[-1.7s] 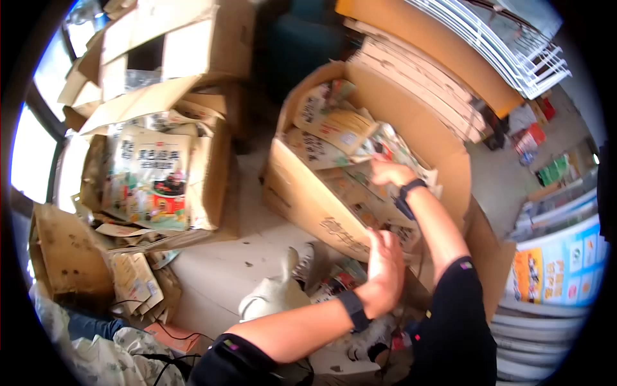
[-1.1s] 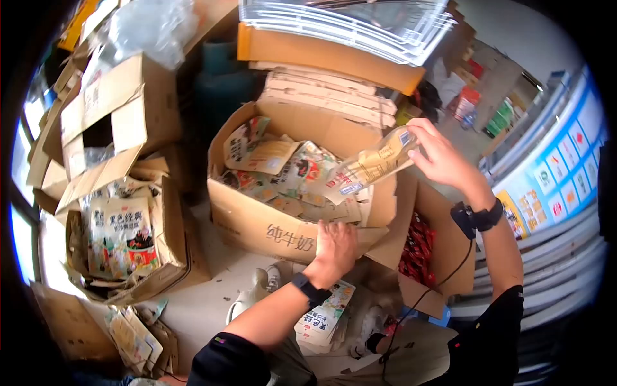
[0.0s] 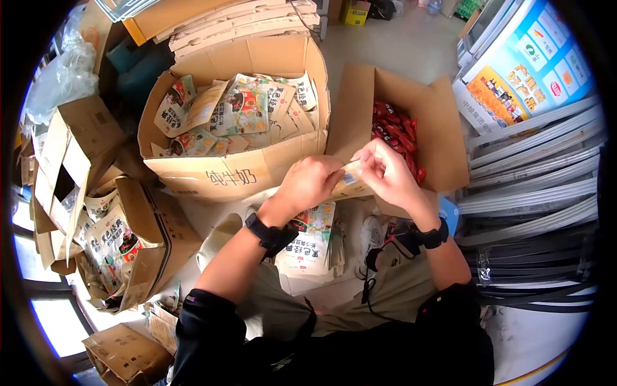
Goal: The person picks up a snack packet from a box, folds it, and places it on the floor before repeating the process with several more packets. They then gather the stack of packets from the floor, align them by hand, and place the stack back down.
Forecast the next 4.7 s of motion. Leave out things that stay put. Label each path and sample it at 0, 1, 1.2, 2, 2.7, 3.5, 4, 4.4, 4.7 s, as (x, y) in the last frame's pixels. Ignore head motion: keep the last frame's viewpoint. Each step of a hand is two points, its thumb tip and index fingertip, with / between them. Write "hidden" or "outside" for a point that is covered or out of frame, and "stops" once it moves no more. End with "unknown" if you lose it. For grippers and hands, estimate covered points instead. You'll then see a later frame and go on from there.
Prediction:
printed kraft snack pouch: (345, 179) (326, 196) (321, 198) (317, 198) (315, 189) (324, 189) (332, 190) (339, 188) (336, 184)
left hand: (339, 171)/(337, 171) (340, 176)/(335, 177) (341, 175)/(334, 174) (337, 187)/(339, 182) (333, 184)/(335, 180) (328, 189)/(341, 179) (324, 186)/(327, 177) (325, 191)/(337, 181) (311, 190)/(329, 173)
right hand: (361, 165)/(357, 163) (344, 159)/(354, 173) (344, 159)/(357, 171) (341, 160)/(345, 168) (342, 169)/(344, 168) (360, 160)/(359, 163) (351, 168)/(356, 171) (376, 140)/(380, 149) (366, 159)/(368, 164)

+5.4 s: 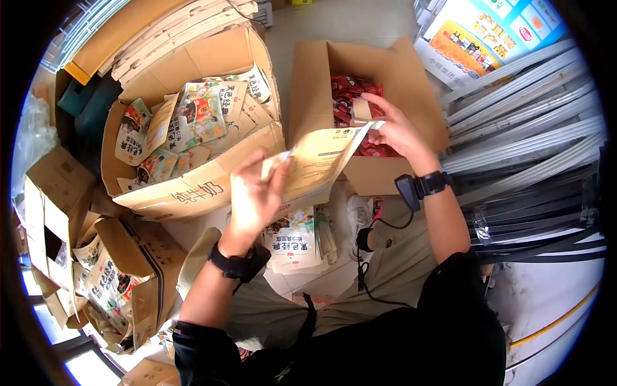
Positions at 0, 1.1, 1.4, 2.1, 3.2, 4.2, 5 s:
printed kraft snack pouch: (316, 164) (389, 117) (388, 111) (335, 143) (271, 184) (282, 222) (287, 235)
left hand: (286, 161)/(286, 162) (352, 104)/(360, 106) (350, 99)/(357, 100) (302, 134)/(308, 130) (243, 171)/(252, 164) (219, 190)/(211, 190) (222, 188)/(215, 188)
right hand: (368, 119)/(361, 107) (422, 107)/(411, 106) (424, 103)/(411, 101) (375, 120)/(365, 113) (297, 142)/(294, 145) (306, 195)/(300, 185) (307, 205)/(309, 194)

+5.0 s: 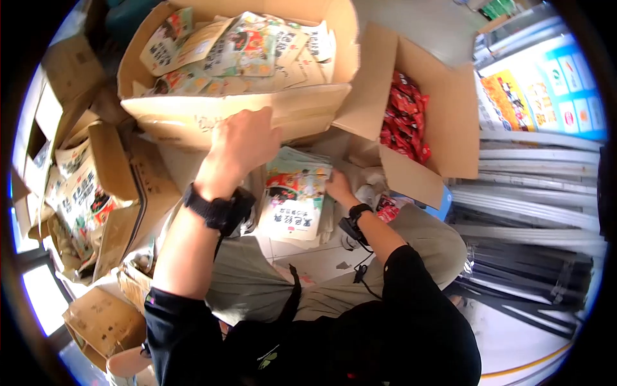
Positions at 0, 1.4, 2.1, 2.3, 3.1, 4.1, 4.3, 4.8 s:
open cardboard box of red sachets: (410, 116) (412, 108) (411, 115) (418, 107) (412, 115) (396, 105) stops
left hand: (274, 127)/(262, 124) (389, 149)/(389, 146) (380, 159)/(379, 159) (387, 146)/(385, 147) (381, 156)/(379, 158) (282, 92)/(267, 67) (276, 119)/(263, 99) (275, 129)/(263, 105)
right hand: (326, 178)/(329, 168) (399, 164)/(408, 159) (392, 177)/(404, 173) (400, 161)/(412, 159) (391, 171)/(403, 168) outside outside (261, 65)/(262, 58)

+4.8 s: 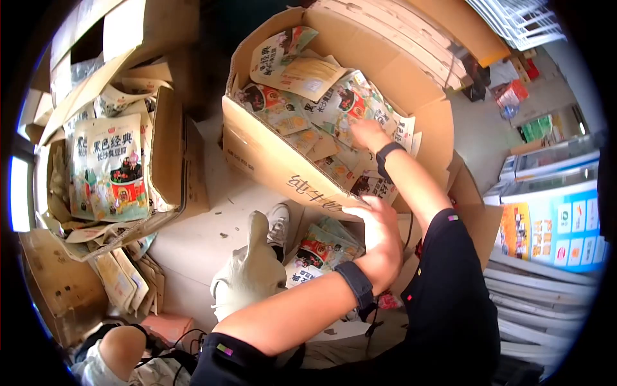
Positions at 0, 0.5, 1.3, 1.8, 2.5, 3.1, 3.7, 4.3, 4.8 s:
printed kraft snack pouch: (345, 108) (347, 107) (499, 220) (420, 285) (425, 271) (422, 283) (407, 270) (404, 273) (409, 271)
left hand: (375, 228)/(373, 202) (375, 225)/(376, 199) (450, 235)/(442, 234) (448, 291)/(446, 284) (456, 273)/(454, 270) (455, 277)/(448, 274) (448, 279)/(448, 280) (434, 285)/(443, 283) (431, 279)/(442, 278)
right hand: (356, 138)/(359, 131) (362, 132)/(366, 132) (547, 237)/(542, 240) (464, 289)/(460, 289) (465, 265)/(458, 273) (460, 270)/(455, 275) (455, 256)/(449, 263) (455, 256)/(451, 254) (443, 263)/(440, 264)

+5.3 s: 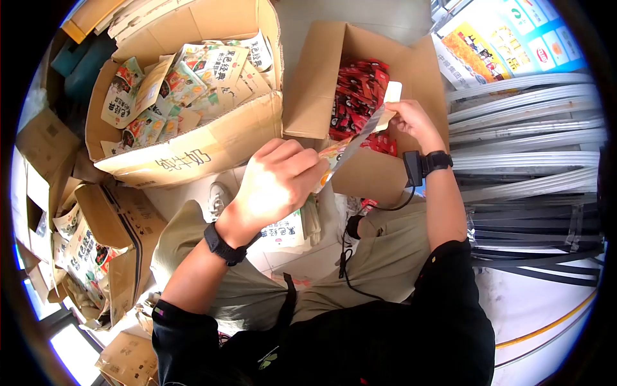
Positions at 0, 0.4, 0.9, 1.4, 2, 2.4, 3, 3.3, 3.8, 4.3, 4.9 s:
printed kraft snack pouch: (326, 164) (304, 142) (324, 134) (328, 146) (357, 124) (400, 97) (349, 115) (324, 114) (325, 121) (314, 140) (304, 141)
left hand: (308, 177)/(319, 165) (297, 111)/(297, 121) (346, 131)/(348, 134) (350, 132)/(354, 137) (329, 101)/(326, 96) (368, 81)/(373, 81) (331, 96)/(332, 90) (301, 115)/(302, 109) (259, 126)/(241, 90) (293, 147)/(282, 93) (243, 110)/(226, 77)
right hand: (385, 101)/(385, 105) (372, 105)/(359, 101) (352, 141)/(336, 126) (355, 133)/(343, 122) (405, 124)/(394, 122) (438, 105)/(431, 101) (412, 106)/(393, 94) (393, 94)/(379, 74) (384, 84)/(372, 79) (305, 149)/(298, 105) (342, 115)/(340, 116)

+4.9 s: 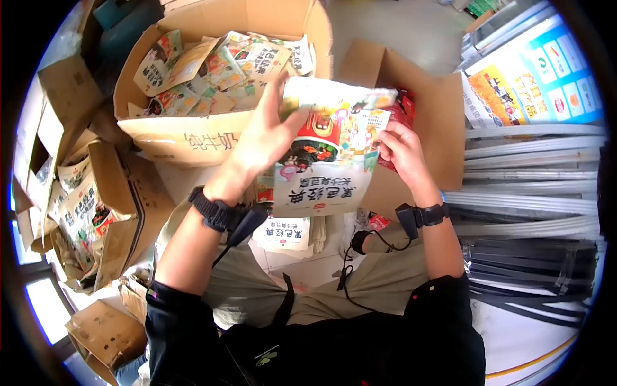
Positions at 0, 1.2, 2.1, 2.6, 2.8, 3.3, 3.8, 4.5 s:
printed kraft snack pouch: (330, 150) (282, 214) stops
printed kraft snack pouch: (190, 64) (190, 64) (181, 67) (294, 12) (384, 33) (373, 127) (350, 165) (332, 159)
left hand: (301, 103)/(289, 70) (246, 139)/(236, 117) (248, 144)/(239, 116) (265, 68)/(262, 54) (253, 50)/(281, 39) (343, 93)/(345, 98) (362, 138)/(362, 132) (356, 147)/(356, 145)
right hand: (380, 130)/(378, 131) (264, 73)/(260, 76) (187, 65)/(197, 62) unknown

